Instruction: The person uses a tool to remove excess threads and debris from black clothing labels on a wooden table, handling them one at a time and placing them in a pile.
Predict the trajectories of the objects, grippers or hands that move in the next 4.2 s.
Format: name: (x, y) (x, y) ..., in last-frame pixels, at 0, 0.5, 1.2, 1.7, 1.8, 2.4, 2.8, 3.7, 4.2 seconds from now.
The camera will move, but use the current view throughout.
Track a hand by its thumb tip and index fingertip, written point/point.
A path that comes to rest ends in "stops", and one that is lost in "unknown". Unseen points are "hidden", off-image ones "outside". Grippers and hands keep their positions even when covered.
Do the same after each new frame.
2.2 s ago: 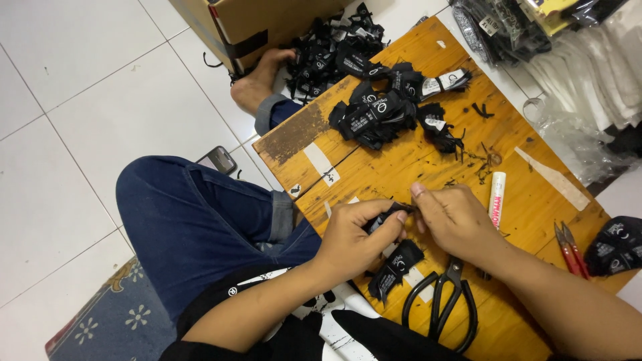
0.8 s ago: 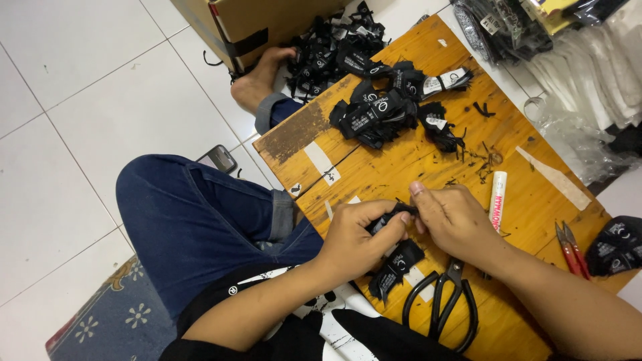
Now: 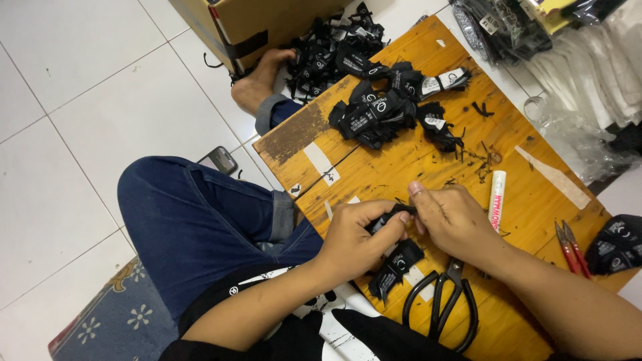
small black thread snips: (416, 211) (416, 210) (416, 211) (416, 212) (416, 211) (447, 222) (443, 222) (440, 214) (438, 228)
left hand: (407, 213)/(415, 220) (407, 213)/(413, 221) (406, 215)/(411, 222) (407, 216)/(408, 226) (407, 213)/(409, 227) (371, 191)/(405, 211) (381, 205)/(398, 214) (377, 218)/(405, 198) (392, 215)/(405, 178)
right hand: (411, 184)/(421, 235) (414, 182)/(422, 236) (411, 186)/(421, 236) (410, 185)/(422, 235) (411, 184)/(420, 235) (396, 238)/(402, 217) (404, 215)/(399, 212) (397, 222)/(399, 212) (401, 204)/(396, 201)

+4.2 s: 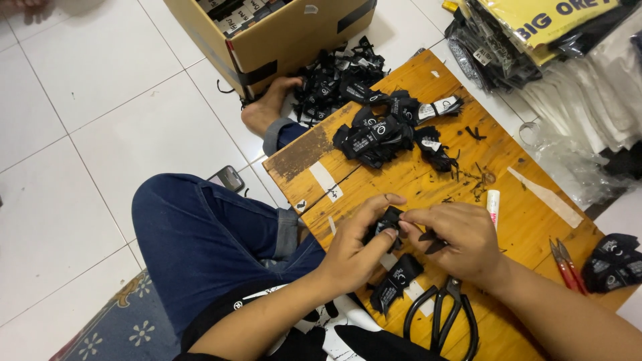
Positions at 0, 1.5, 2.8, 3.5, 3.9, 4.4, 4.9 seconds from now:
small black thread snips: (435, 241) (415, 221) stops
left hand: (393, 229)/(405, 195) (394, 220)/(397, 223) (393, 217)/(397, 217) (391, 216)/(398, 217) (392, 217)/(398, 219) (395, 219)/(401, 224) (398, 220)/(403, 224)
right hand: (401, 218)/(397, 215) (417, 192)/(412, 238) (412, 196)/(412, 244) stops

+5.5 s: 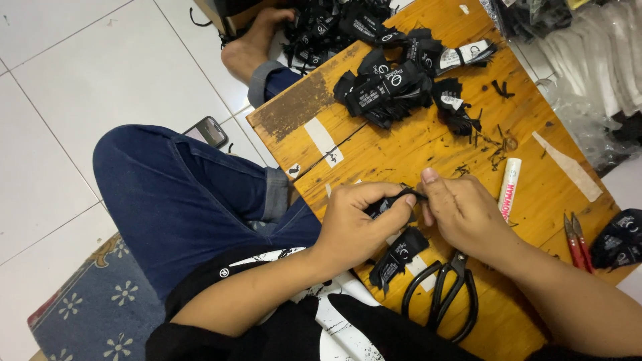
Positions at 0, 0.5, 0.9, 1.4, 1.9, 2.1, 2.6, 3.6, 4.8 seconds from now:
small black thread snips: (425, 199) (425, 200) (425, 201) (425, 201) (431, 191) (452, 180) (485, 172) (462, 183) (428, 191)
right hand: (425, 166)/(426, 225) (425, 166)/(426, 224) (424, 167)/(421, 222) (426, 167)/(425, 224) (441, 159)/(429, 218) (480, 159)/(421, 187) (452, 160)/(437, 166) (422, 187)/(418, 180) (436, 161)/(433, 218)

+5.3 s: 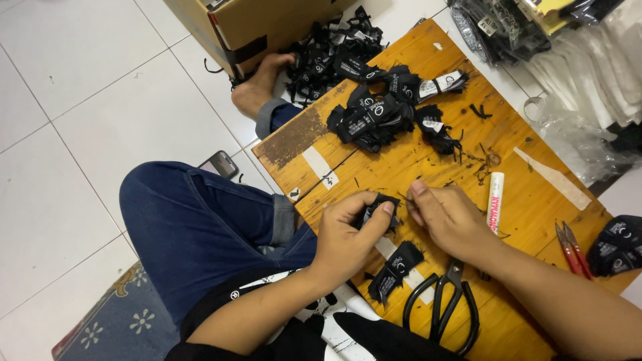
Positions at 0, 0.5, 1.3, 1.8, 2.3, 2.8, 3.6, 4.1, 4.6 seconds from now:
small black thread snips: (414, 206) (411, 207) (412, 207) (414, 206) (414, 208) (415, 204) (431, 204) (440, 203) (441, 220)
left hand: (387, 204)/(395, 211) (388, 204)/(394, 212) (389, 204)/(397, 211) (390, 206)/(395, 212) (392, 210)/(396, 219) (395, 212)/(396, 227) (392, 212)/(397, 222) (386, 208)/(388, 225) (389, 208)/(395, 213)
right hand: (416, 176)/(422, 230) (412, 179)/(421, 232) (413, 179)/(424, 232) (421, 174)/(419, 232) (412, 190)/(428, 228) (406, 198)/(417, 223) (399, 211)/(402, 207) (411, 202)/(409, 202) (390, 231)/(394, 212)

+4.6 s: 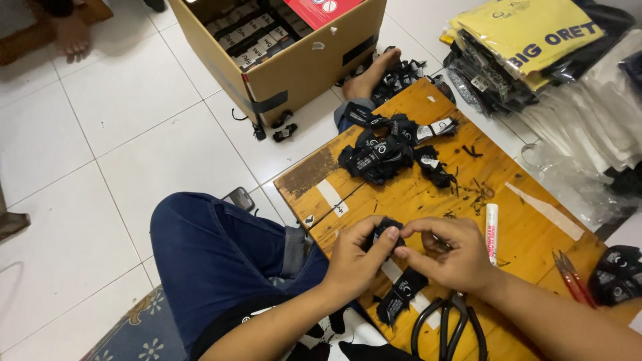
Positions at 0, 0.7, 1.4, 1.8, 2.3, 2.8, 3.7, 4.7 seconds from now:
small black thread snips: (441, 242) (446, 228) (446, 232) (455, 218) (448, 218) (450, 218) (449, 243) (459, 263)
left hand: (395, 229)/(401, 235) (400, 238)/(397, 206) (401, 237)/(401, 237) (403, 237)/(397, 240) (404, 237)/(396, 242) (403, 239)/(395, 243) (399, 241)/(401, 237) (383, 238)/(389, 234)
right hand: (397, 252)/(401, 235) (410, 235)/(405, 229) (414, 238)/(406, 225) (427, 210)/(417, 213) (401, 238)/(400, 228) (415, 225)/(410, 219) (404, 244)/(406, 236) (412, 251)/(413, 246)

